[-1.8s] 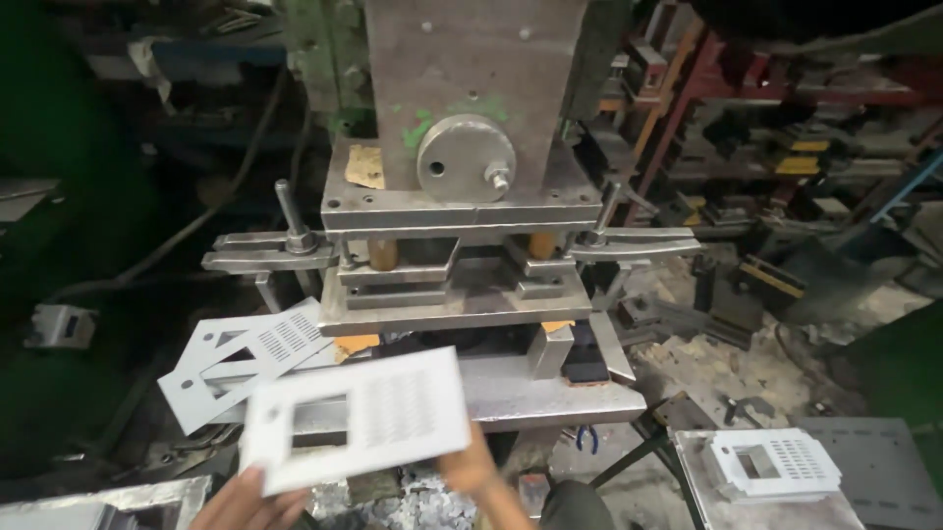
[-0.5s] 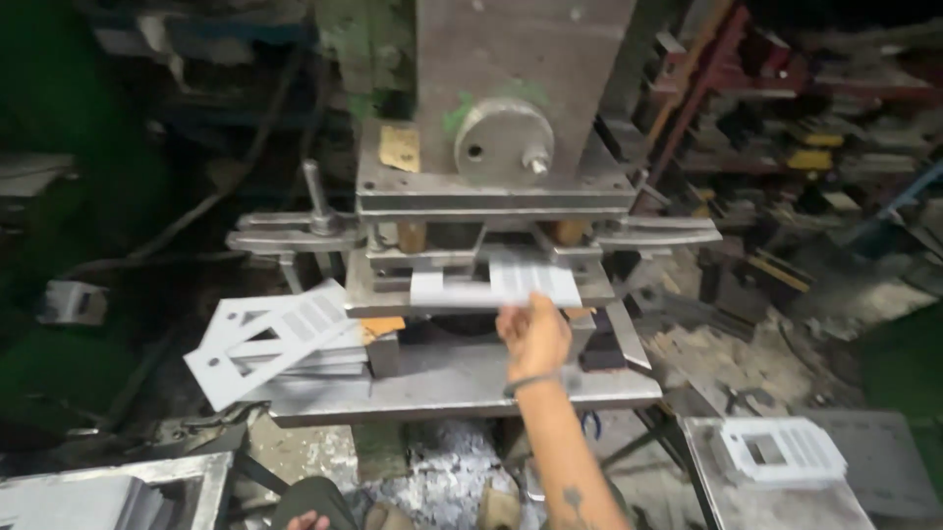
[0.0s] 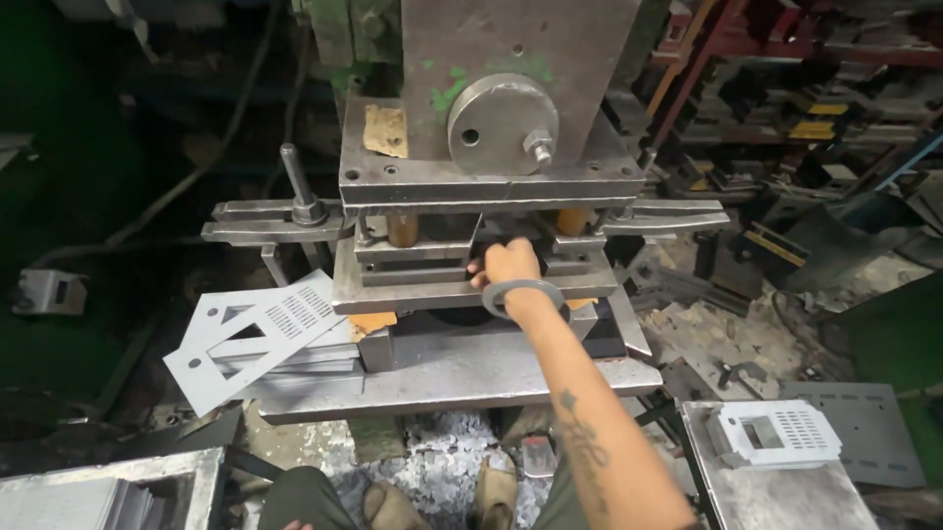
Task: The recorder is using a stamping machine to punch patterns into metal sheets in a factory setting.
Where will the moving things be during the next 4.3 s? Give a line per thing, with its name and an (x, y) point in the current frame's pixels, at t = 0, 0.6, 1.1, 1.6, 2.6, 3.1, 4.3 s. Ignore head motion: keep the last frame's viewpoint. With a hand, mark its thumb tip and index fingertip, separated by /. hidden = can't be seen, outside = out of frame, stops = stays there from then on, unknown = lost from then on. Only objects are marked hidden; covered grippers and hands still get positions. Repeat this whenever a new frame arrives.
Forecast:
slotted grey metal sheet: (498, 236) (498, 243) (499, 242) (489, 310) (482, 368) (482, 368) hidden
slotted grey metal sheet: (256, 342) (256, 342) (259, 341) (198, 381) (504, 231) (507, 232) (481, 365)
slotted grey metal sheet: hidden hidden hidden hidden (270, 336) (270, 336) (205, 362)
right hand: (492, 253)/(480, 257) (497, 260)/(491, 259) (498, 263)/(488, 257) (521, 330)/(505, 343) (500, 242)/(488, 254) (508, 256)/(503, 246) (515, 398)/(504, 414)

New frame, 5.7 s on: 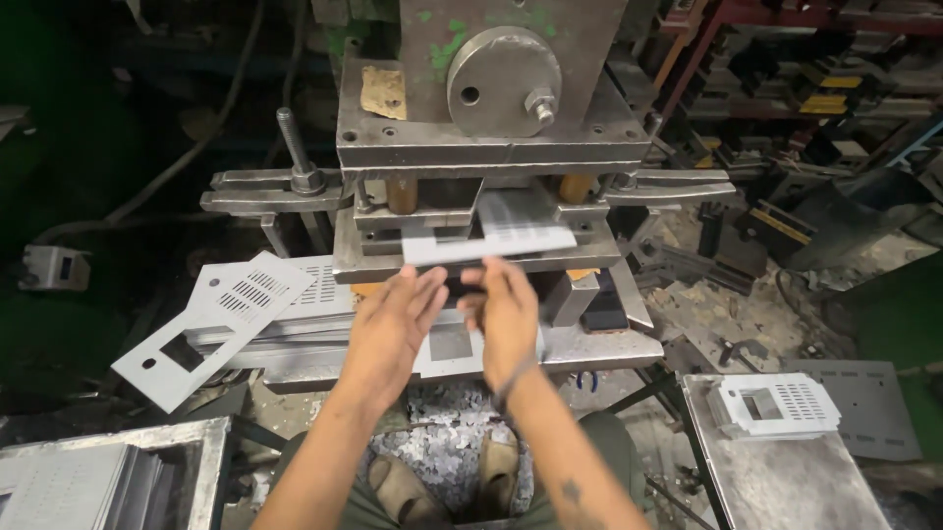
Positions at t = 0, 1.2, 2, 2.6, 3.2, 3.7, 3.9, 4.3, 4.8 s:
slotted grey metal sheet: (486, 240) (509, 206) (506, 215) (483, 345) stops
slotted grey metal sheet: (214, 330) (214, 330) (210, 350) (452, 305) (510, 199) (511, 200) (510, 203) (509, 208) (506, 213)
left hand: (401, 276)/(424, 279) (215, 450)/(252, 443) (142, 429)/(154, 429) (340, 341)/(360, 340) (366, 397)/(396, 389) unknown
right hand: (492, 269)/(482, 265) (505, 229)/(497, 226) (516, 237)/(505, 245) (491, 366)/(476, 374) (507, 218)/(495, 224) (512, 230)/(501, 221) (511, 232)/(500, 225) (510, 230)/(498, 223) (506, 221)/(500, 221)

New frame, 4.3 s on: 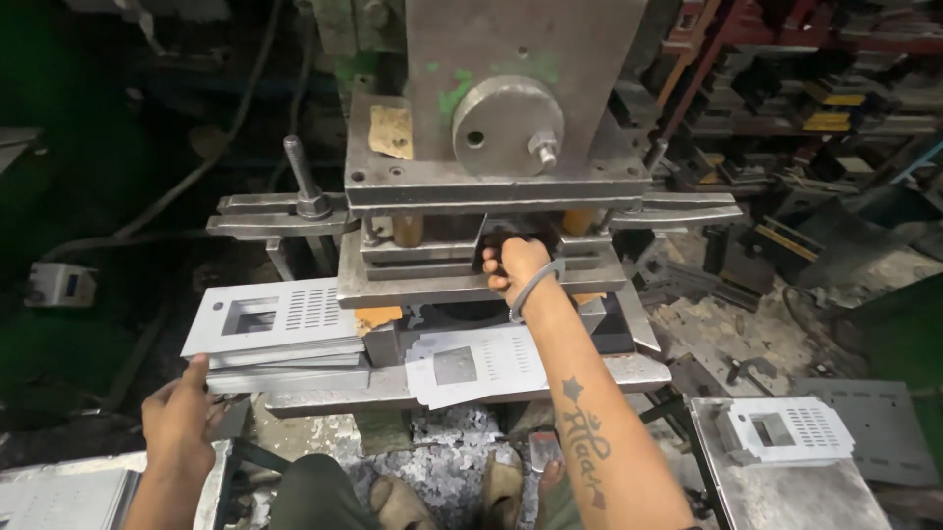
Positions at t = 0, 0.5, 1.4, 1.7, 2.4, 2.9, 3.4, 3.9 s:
slotted grey metal sheet: (504, 230) (501, 235) (481, 364) (481, 364) (481, 364) (481, 364) (481, 364) hidden
slotted grey metal sheet: (274, 315) (277, 321) (481, 306) (508, 234) (511, 223) (507, 233) (513, 226) (485, 360)
slotted grey metal sheet: hidden hidden (278, 315) (278, 315) (278, 315) (266, 319) (260, 345) (278, 346)
left hand: (201, 357)/(202, 377) (198, 343)/(197, 348) (380, 334)/(393, 328) (408, 321)/(438, 321) (203, 472)/(197, 471) (189, 347)/(191, 356) (176, 403)/(201, 399) (160, 396)/(197, 392)
right hand: (505, 251)/(494, 244) (501, 242)/(496, 241) (490, 368)/(476, 362) (506, 252)/(497, 257) (509, 249)/(502, 242) (505, 249)/(496, 245) (511, 239)/(509, 242) (518, 385)/(504, 399)

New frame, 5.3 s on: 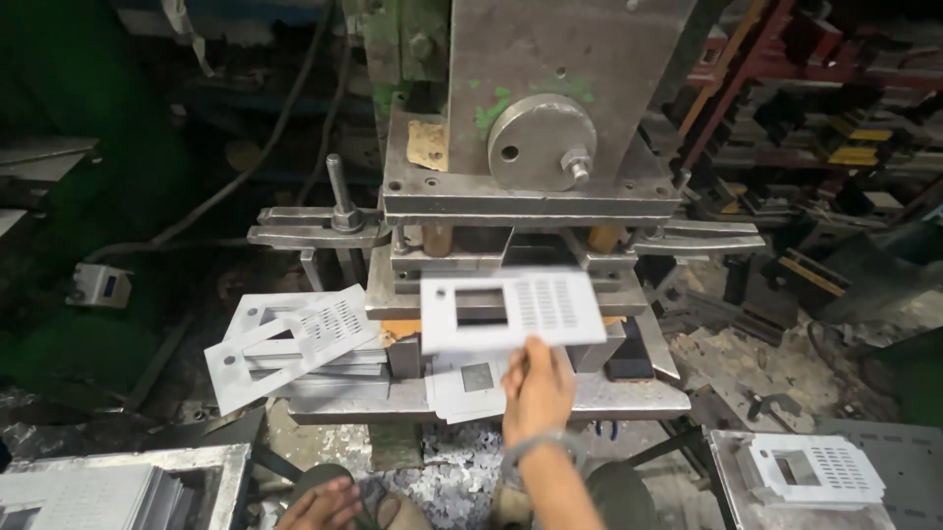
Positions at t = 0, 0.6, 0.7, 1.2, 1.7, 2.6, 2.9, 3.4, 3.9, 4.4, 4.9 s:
slotted grey metal sheet: (511, 309) (524, 233) (524, 232) (531, 240) (531, 236) (518, 343) (502, 367) stops
slotted grey metal sheet: (290, 346) (290, 346) (290, 346) (290, 346) (284, 341) (176, 376) (412, 329) (533, 236) (536, 235) (532, 235) (530, 244)
left hand: (330, 483)/(346, 480) (315, 500)/(331, 492) (304, 496)/(324, 483) (175, 450)/(229, 436) (217, 394)/(226, 399) (59, 448)/(91, 449) (302, 365)/(325, 360) (436, 380)/(456, 379) (254, 478)/(267, 470) (241, 376)/(251, 382) (226, 391)/(238, 391)
right hand: (533, 328)/(527, 337) (522, 251)/(511, 263) (527, 246)/(519, 255) (531, 264)/(519, 261) (529, 257)/(519, 260) (549, 375)/(543, 382) (525, 394)/(509, 404) (523, 251)/(511, 258) (535, 261)/(528, 258) stops

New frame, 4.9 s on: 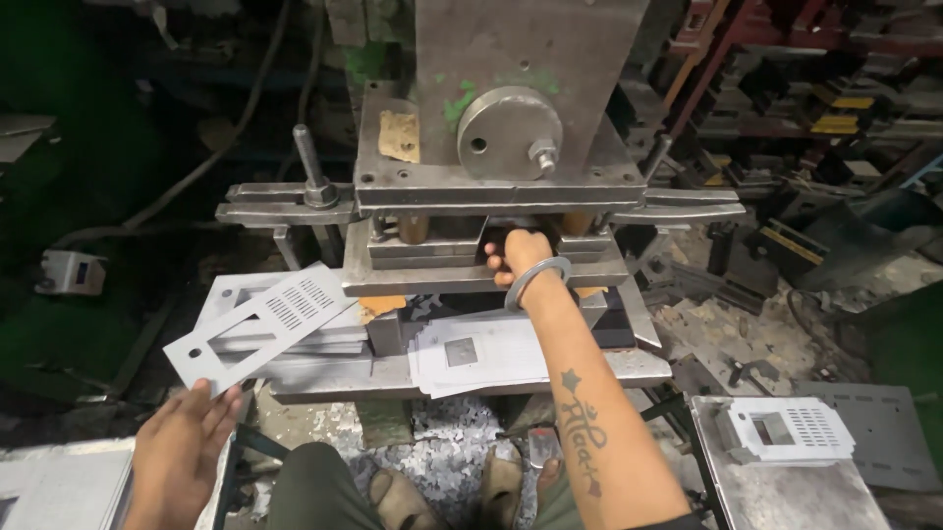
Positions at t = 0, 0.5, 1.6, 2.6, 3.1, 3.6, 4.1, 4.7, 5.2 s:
slotted grey metal sheet: (508, 224) (495, 322) (475, 349) (475, 349) (475, 349) (475, 349) hidden hidden hidden
slotted grey metal sheet: (261, 328) (229, 336) (505, 213) (506, 222) (508, 218) (491, 278) (485, 351) stops
left hand: (200, 386)/(214, 385) (156, 418)/(177, 410) (298, 337)/(279, 279) (325, 354)/(345, 263) (313, 365)/(334, 282) (296, 371)/(329, 287) (290, 365)/(320, 321) (261, 359)/(289, 327) (296, 387)/(293, 340)
right hand: (510, 242)/(498, 237) (529, 350)/(521, 364) (512, 236)/(502, 236) (514, 238)/(506, 236) (512, 227)/(502, 231) (532, 303)/(525, 313) (509, 398)/(497, 413) (511, 426)/(498, 439) (517, 445)/(505, 456)

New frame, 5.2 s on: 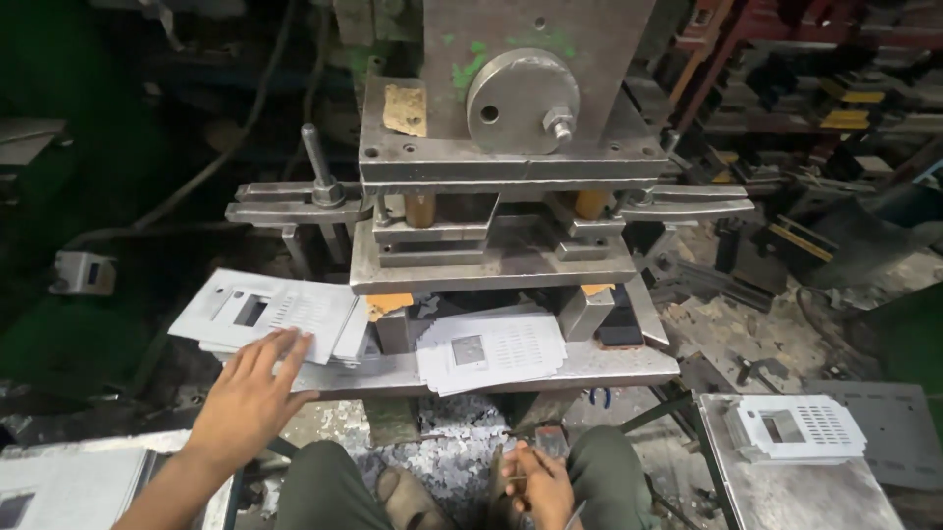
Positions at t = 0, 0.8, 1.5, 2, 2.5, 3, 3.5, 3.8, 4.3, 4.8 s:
slotted grey metal sheet: (280, 314) (339, 306) (495, 266) (520, 220) (518, 219) (518, 215) (514, 218) (512, 221) (506, 309) (485, 350)
slotted grey metal sheet: hidden (291, 317) (291, 317) (291, 317) (291, 317) (291, 317) (291, 317) (291, 317) (262, 305) (274, 297)
left hand: (301, 385)/(298, 337) (334, 342)/(360, 313) (350, 332)/(315, 254) (306, 392)/(310, 307) (312, 392)/(307, 310) (311, 389)/(306, 310) (317, 366)/(303, 309) (317, 366)/(302, 308) (244, 346)/(278, 310) (312, 398)/(287, 328)
right hand: (521, 446)/(509, 458) (477, 415)/(459, 406) (567, 264)/(554, 270) (506, 239)/(492, 251) (521, 241)/(513, 239) (521, 243)/(511, 238) (521, 243)/(512, 239) (522, 237)/(511, 234) (544, 337)/(536, 349) (494, 396)/(481, 414)

